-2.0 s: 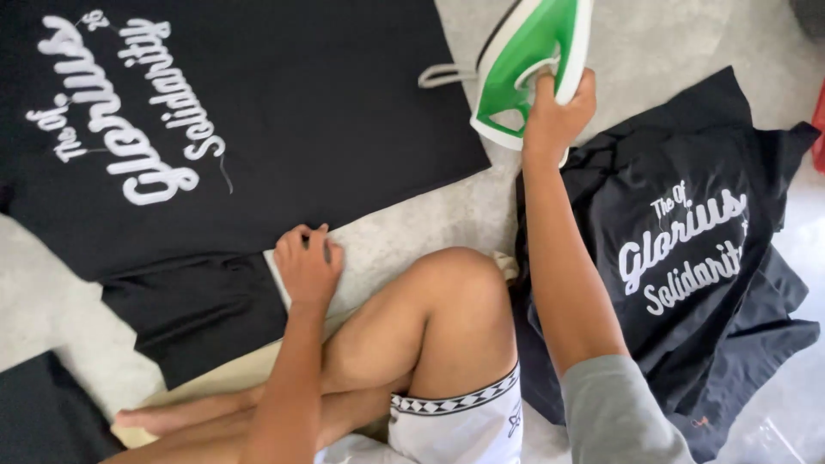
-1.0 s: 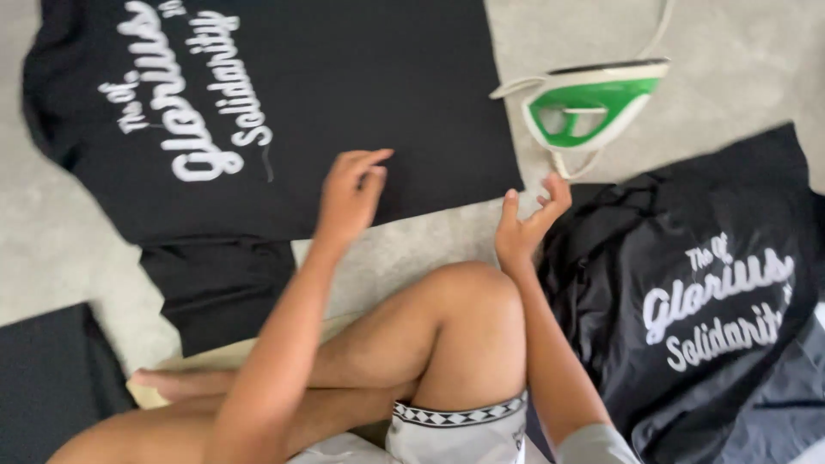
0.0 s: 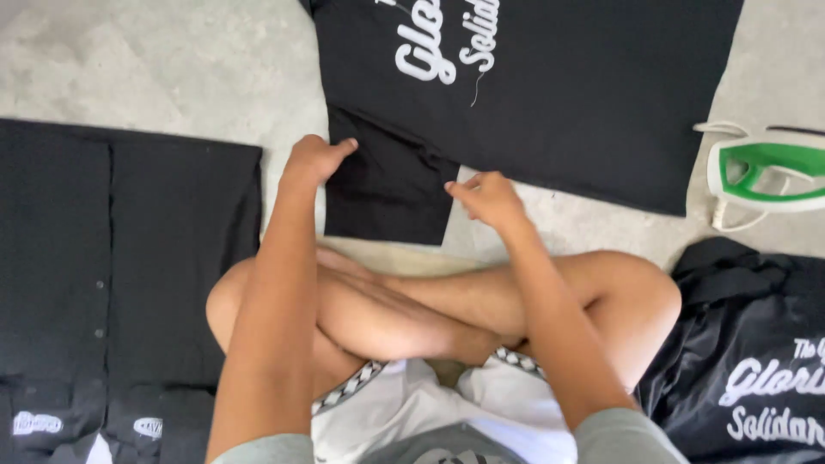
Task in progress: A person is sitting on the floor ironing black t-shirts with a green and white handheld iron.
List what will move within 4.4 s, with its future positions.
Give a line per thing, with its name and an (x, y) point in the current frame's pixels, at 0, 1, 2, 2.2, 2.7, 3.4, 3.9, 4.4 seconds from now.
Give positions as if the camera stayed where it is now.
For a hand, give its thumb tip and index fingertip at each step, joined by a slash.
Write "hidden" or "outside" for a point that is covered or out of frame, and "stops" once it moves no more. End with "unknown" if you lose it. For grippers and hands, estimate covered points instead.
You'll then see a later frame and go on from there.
black shirt with white lettering: (509, 84) (503, 110) (488, 108) (499, 104) stops
left hand: (355, 145)/(326, 153) (334, 123)/(321, 116) (369, 116)/(372, 94) (448, 151)/(461, 131) (454, 155)/(464, 145) stops
right hand: (452, 189)/(464, 196) (454, 183)/(460, 186) (453, 181)/(458, 180) (456, 181)/(459, 179) (455, 178)/(456, 167) (458, 182)/(455, 180) (456, 171)/(458, 170) (462, 171)/(458, 175)

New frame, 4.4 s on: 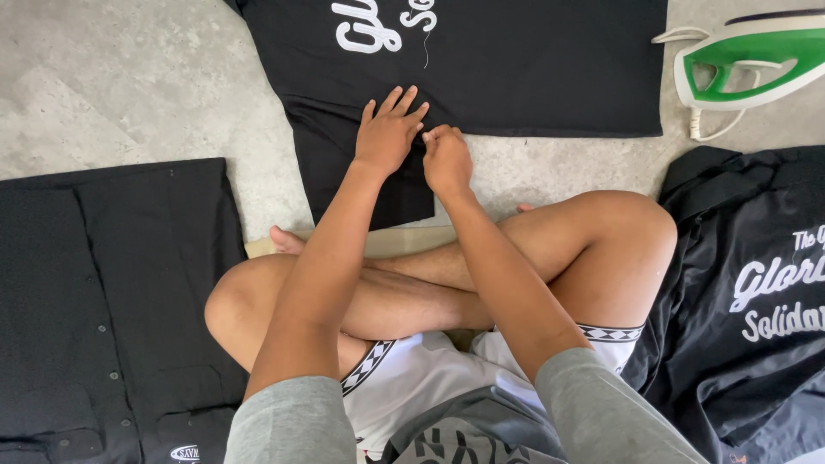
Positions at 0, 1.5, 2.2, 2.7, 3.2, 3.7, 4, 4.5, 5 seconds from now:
black shirt with white lettering: (451, 57) (445, 59) (447, 62) (446, 58) (456, 49) (455, 20) (468, 24) (449, 42) (446, 29)
left hand: (419, 124)/(425, 107) (416, 126)/(423, 106) (418, 123)/(423, 100) (415, 120)/(423, 96) (289, 152)/(274, 147) (306, 193)/(295, 186) (302, 188)/(298, 182) (294, 190)/(298, 189) (303, 152)/(292, 147)
right hand: (430, 138)/(429, 143) (429, 175)/(428, 179) (425, 197)/(431, 203) (426, 194)/(428, 203) (414, 197)/(430, 208) (402, 198)/(415, 191) (398, 190)/(413, 172) (383, 195)/(397, 161) (359, 197)/(362, 183)

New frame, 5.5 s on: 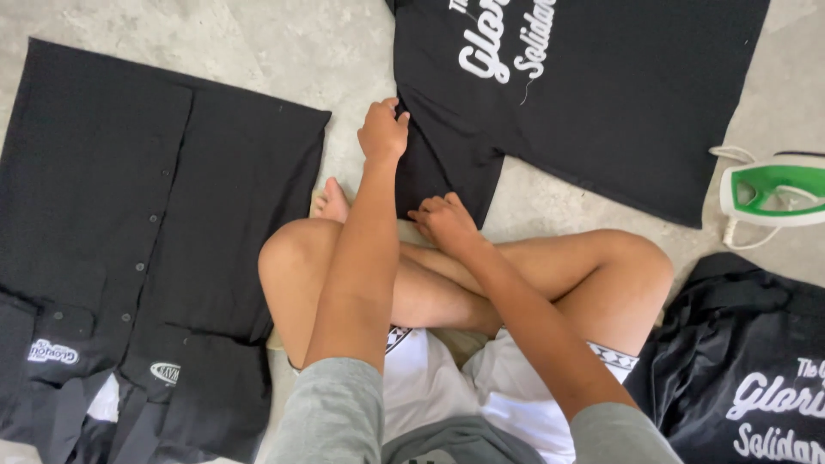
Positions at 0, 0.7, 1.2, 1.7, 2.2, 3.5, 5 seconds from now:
black shirt with white lettering: (561, 88) (569, 74) (568, 74) (565, 74) (564, 73) (567, 82) (556, 105)
left hand: (403, 114)/(393, 104) (398, 96)/(396, 99) (395, 94)/(388, 86) (388, 89)/(387, 89) (388, 87)/(386, 84) (399, 135)/(386, 135) (390, 188)/(375, 183)
right hand: (419, 224)/(416, 216) (413, 224)/(413, 216) (414, 217)/(412, 213) (414, 221)/(412, 213) (416, 225)/(412, 213) (423, 238)/(415, 215) (475, 218)/(477, 184)

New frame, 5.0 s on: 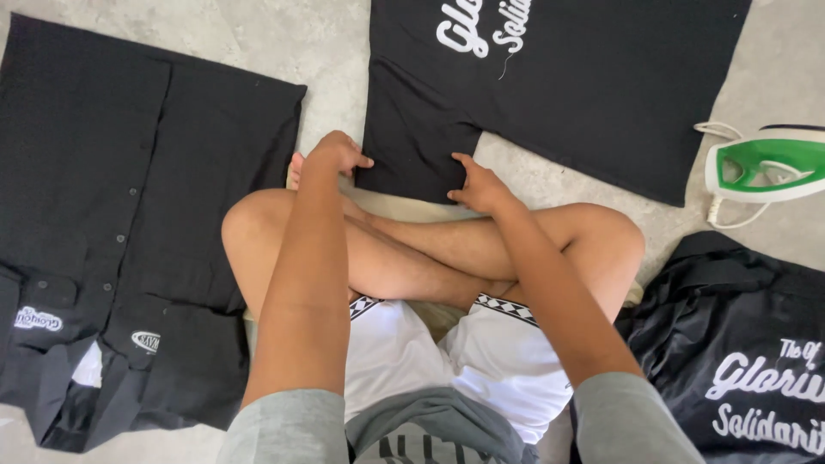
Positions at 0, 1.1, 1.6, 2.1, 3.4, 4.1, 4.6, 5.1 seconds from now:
black shirt with white lettering: (541, 75) (543, 77) (542, 79) (547, 75) (533, 58) (523, 46) (536, 58) (526, 54)
left hand: (367, 164)/(353, 159) (354, 160)/(351, 167) (357, 166)/(355, 168) (384, 105)/(369, 86) outside (362, 135)/(347, 124) (370, 155)/(356, 157) (379, 73)/(361, 68)
right hand: (452, 197)/(457, 160) (456, 198)/(456, 177) (456, 195)/(457, 175) (471, 130)/(484, 117) (553, 46)/(589, 20) (395, 173)/(393, 156) (463, 164)/(468, 158) (451, 167)/(458, 144)

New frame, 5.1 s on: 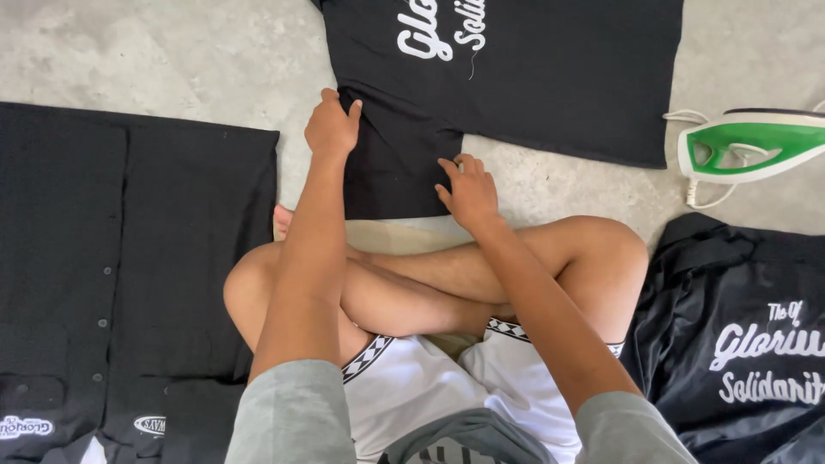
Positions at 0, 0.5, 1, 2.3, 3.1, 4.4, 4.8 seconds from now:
black shirt with white lettering: (496, 67) (490, 69) (489, 72) (487, 81) (499, 54) stops
left hand: (353, 104)/(334, 101) (338, 102)/(339, 112) (334, 97)/(336, 104) (331, 98)/(331, 104) (345, 136)/(341, 143) (348, 128)/(339, 135) (342, 127)/(335, 134)
right hand: (440, 186)/(443, 163) (432, 190)/(429, 167) (431, 186)/(432, 170) (455, 148)/(453, 148) (449, 182)/(457, 182) (451, 184)/(452, 189) (448, 184)/(451, 189)

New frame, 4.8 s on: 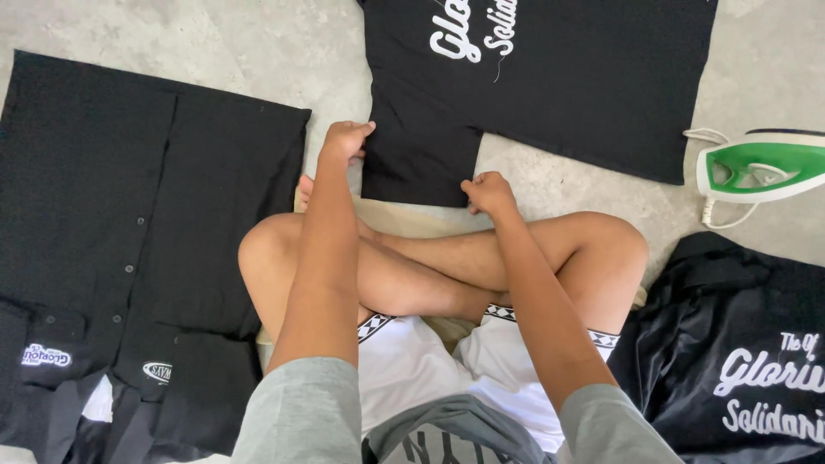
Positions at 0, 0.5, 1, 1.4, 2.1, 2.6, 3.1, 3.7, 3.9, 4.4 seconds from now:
black shirt with white lettering: (526, 71) (530, 77) (526, 80) (525, 84) (523, 85) (530, 86) (518, 86) (513, 89) (511, 91) (517, 92)
left hand: (372, 125)/(364, 132) (375, 150)/(361, 152) (376, 160)/(361, 162) (381, 166)/(365, 167) (406, 150)/(408, 118) (411, 168)/(382, 104) (415, 144)/(394, 92) (414, 153)/(398, 90) (403, 170)/(389, 98) (379, 196)/(366, 120)
right hand: (467, 188)/(470, 194) (469, 190)/(472, 191) (468, 184)/(478, 175) (468, 176)/(470, 181) (447, 168)/(445, 153) (440, 181)/(479, 136) (426, 168)/(459, 123) (421, 187)/(439, 129) (424, 195)/(457, 134) (442, 212)/(476, 150)

